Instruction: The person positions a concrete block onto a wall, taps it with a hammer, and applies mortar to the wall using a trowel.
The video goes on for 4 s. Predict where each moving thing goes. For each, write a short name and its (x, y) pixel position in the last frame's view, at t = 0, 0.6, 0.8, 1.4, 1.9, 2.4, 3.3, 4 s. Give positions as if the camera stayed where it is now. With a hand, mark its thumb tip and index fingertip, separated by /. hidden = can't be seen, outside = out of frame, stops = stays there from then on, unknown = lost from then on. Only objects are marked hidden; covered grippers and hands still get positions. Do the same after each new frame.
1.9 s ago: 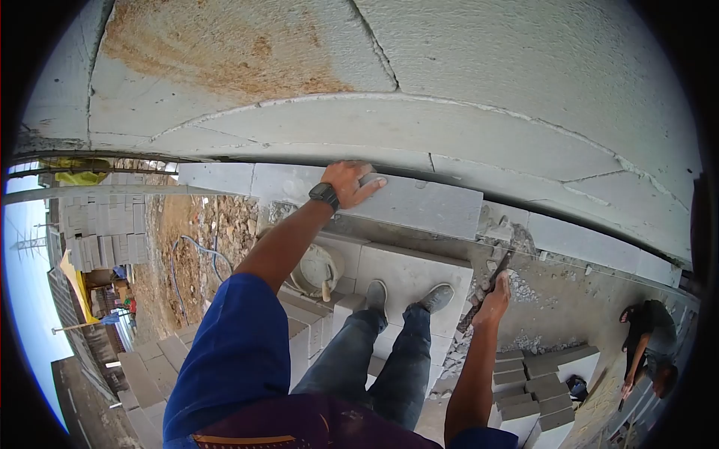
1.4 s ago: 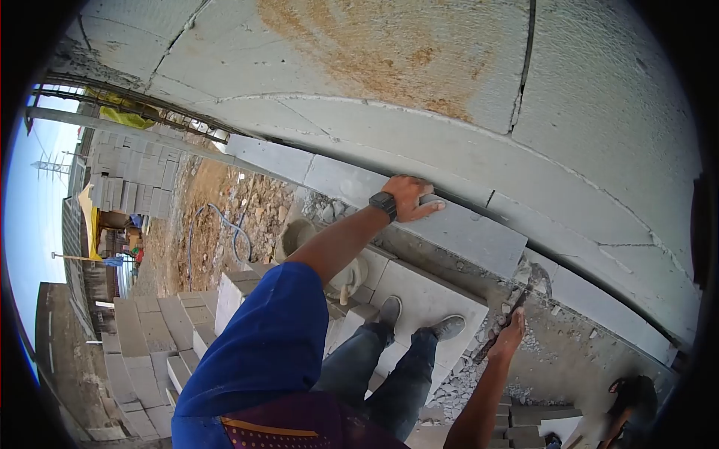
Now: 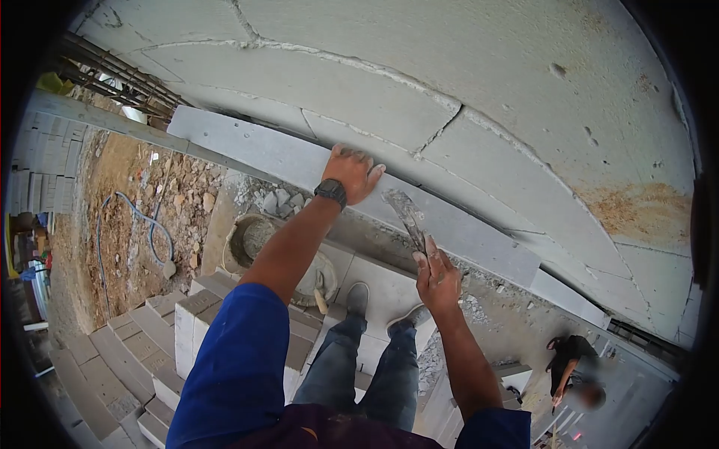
claw hammer: (413, 230) (413, 232) (451, 245) (443, 245) (434, 247) (452, 257) (484, 339) (526, 300)
left hand: (379, 167)/(366, 163) (383, 172)/(368, 165) (388, 178)/(369, 166) (388, 177)/(370, 162) (386, 184)/(367, 166) (384, 180)/(369, 163) (497, 241)/(491, 222) (495, 243)/(492, 226)
right hand: (419, 258)/(428, 236) (422, 260)/(428, 241) (450, 275)/(460, 258) (447, 273)/(456, 252) (437, 277)/(447, 257) (449, 287)/(462, 269) (480, 346)/(470, 348) (526, 303)/(517, 305)

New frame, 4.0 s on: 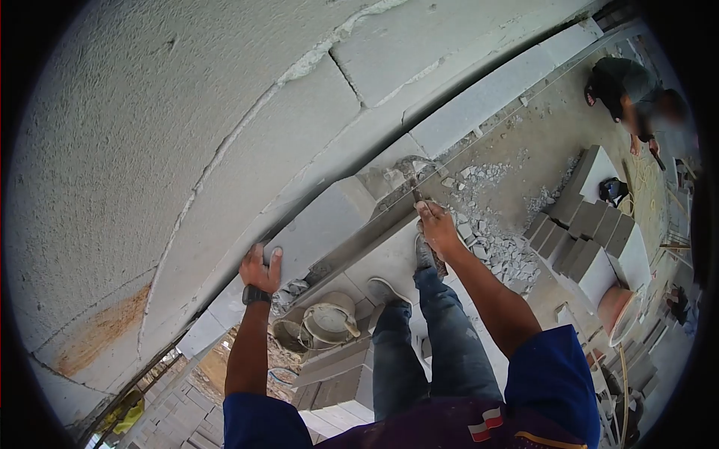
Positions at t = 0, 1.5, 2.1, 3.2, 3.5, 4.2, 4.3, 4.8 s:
claw hammer: (418, 196) (399, 208) (422, 192) (430, 266) (430, 283) (420, 273) (421, 254) (400, 226)
left hand: (278, 251)/(266, 241) (236, 291)/(226, 286) stops
right hand: (418, 203)/(415, 215) (400, 206)/(398, 211) (420, 192)/(412, 196) (433, 269)/(429, 276) (431, 289)/(432, 291) (421, 277)/(421, 288) (424, 264)/(421, 274) (401, 234)/(400, 237)

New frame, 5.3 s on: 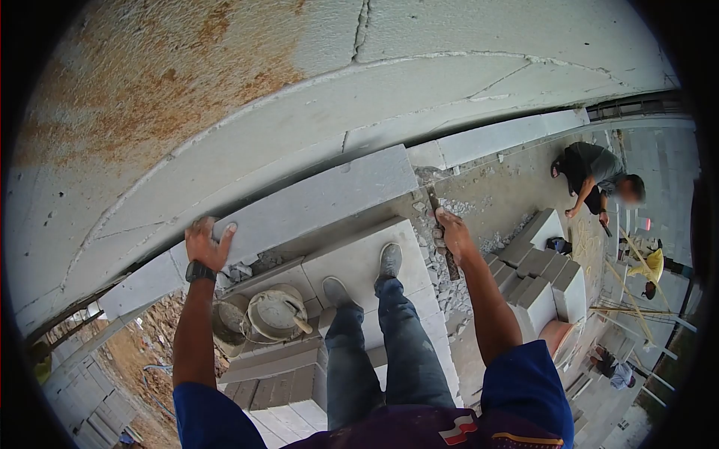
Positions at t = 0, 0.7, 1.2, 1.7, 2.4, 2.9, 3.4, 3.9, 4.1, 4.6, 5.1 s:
claw hammer: (435, 203) (436, 201) (488, 186) (443, 211) (434, 292) (421, 293) (390, 306) (372, 305) (342, 298) (272, 266) (331, 310)
left hand: (231, 230)/(215, 224) (321, 187)/(299, 180) (325, 183)/(302, 181) (322, 184)/(301, 181) (307, 198)/(288, 180) (253, 220)/(236, 204) (231, 229)/(216, 220) stops
right hand: (438, 210)/(431, 220) (439, 209)/(436, 220) (487, 190)/(474, 190) (447, 215)/(439, 222) (434, 295)/(431, 303) (421, 298)/(418, 306) (391, 314)/(395, 322) (374, 321)/(381, 315) (354, 318)/(358, 305) (294, 288)/(286, 267) (339, 330)/(347, 315)

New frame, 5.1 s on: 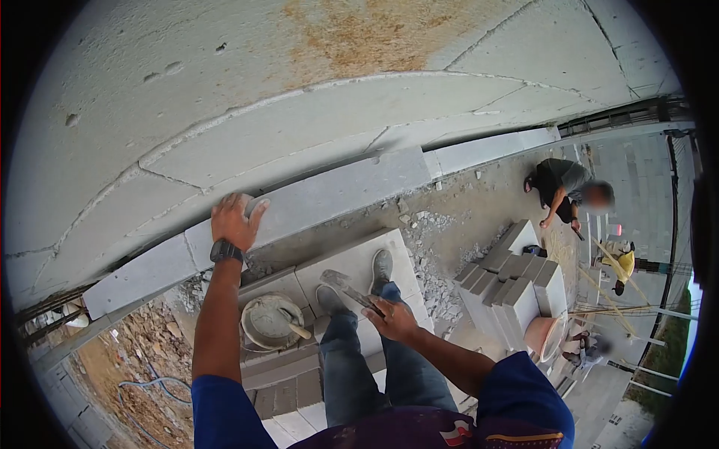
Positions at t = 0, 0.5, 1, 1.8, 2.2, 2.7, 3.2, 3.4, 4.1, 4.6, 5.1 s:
claw hammer: (355, 295) (396, 304) (425, 282) (487, 191) (450, 200) (446, 258) (378, 224) (343, 219) (362, 243) (404, 305) (429, 305)
left hand: (264, 203)/(248, 201) (263, 204)/(250, 201) (312, 183)/(300, 181) (362, 170)/(346, 166) (363, 169)/(345, 166) (293, 189)/(275, 186) (269, 190)/(261, 197) stops
right hand: (365, 314)/(370, 299) (395, 315)/(404, 317) (423, 291)/(424, 296) (488, 194)/(477, 196) (451, 204)/(443, 209) (451, 267)/(451, 273) (389, 258)/(389, 235) (359, 246)/(357, 224) (368, 270)/(367, 252) (410, 317)/(411, 312) (429, 311)/(430, 317)

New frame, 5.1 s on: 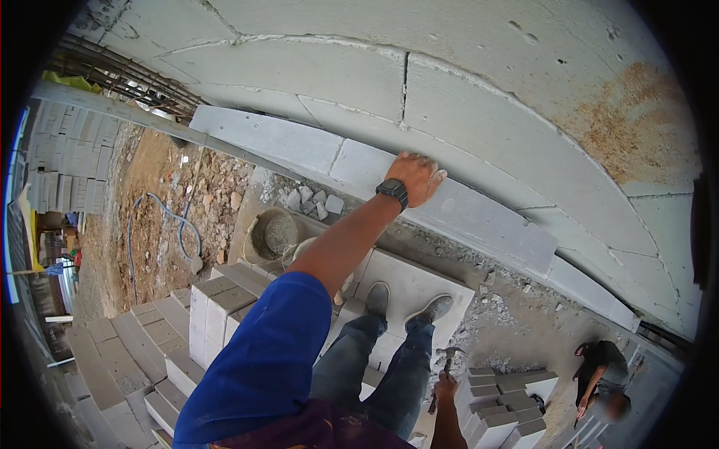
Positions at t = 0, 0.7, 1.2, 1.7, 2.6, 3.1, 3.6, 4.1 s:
claw hammer: (447, 366) (436, 358) (446, 363) (448, 357) (490, 363) (548, 290) stops
left hand: (441, 173)/(430, 171) (443, 174)/(429, 172) (443, 174)/(429, 175) (447, 181)/(432, 175) (523, 223)/(507, 213) stops
right hand: (442, 371)/(438, 376) (431, 365)/(430, 368) (440, 369)/(437, 374) (442, 365)/(440, 372) (486, 367)/(481, 371) (543, 299)/(533, 304) (547, 301)/(538, 307) (545, 295)/(535, 294)

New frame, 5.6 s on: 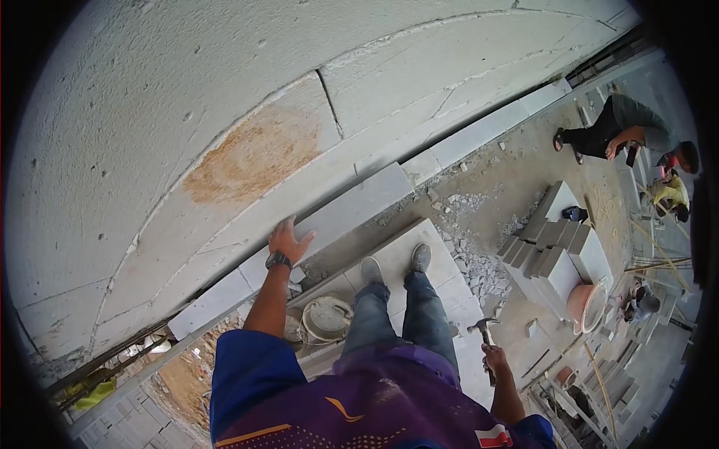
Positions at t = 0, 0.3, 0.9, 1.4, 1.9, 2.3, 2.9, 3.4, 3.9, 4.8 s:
claw hammer: (486, 340) (468, 342) (467, 295) (474, 317) (425, 292) (297, 273) (293, 271) (434, 285) (475, 328) (479, 354)
left hand: (312, 234)/(292, 216) (298, 256)/(270, 240) (292, 271)/(262, 268) (267, 273)/(239, 273) (267, 277)/(240, 276) (266, 277)/(239, 275) (267, 277)/(238, 274) (269, 275)/(237, 273) (312, 258)/(281, 240) (427, 259)/(431, 224)
right hand: (482, 345)/(482, 352) (466, 347)/(468, 355) (464, 302)/(470, 310) (471, 324)/(477, 334) (429, 312)/(442, 302) (316, 289)/(323, 275) (310, 284)/(319, 273) (438, 299)/(449, 298) (468, 335)/(474, 348) (472, 354)/(458, 365)

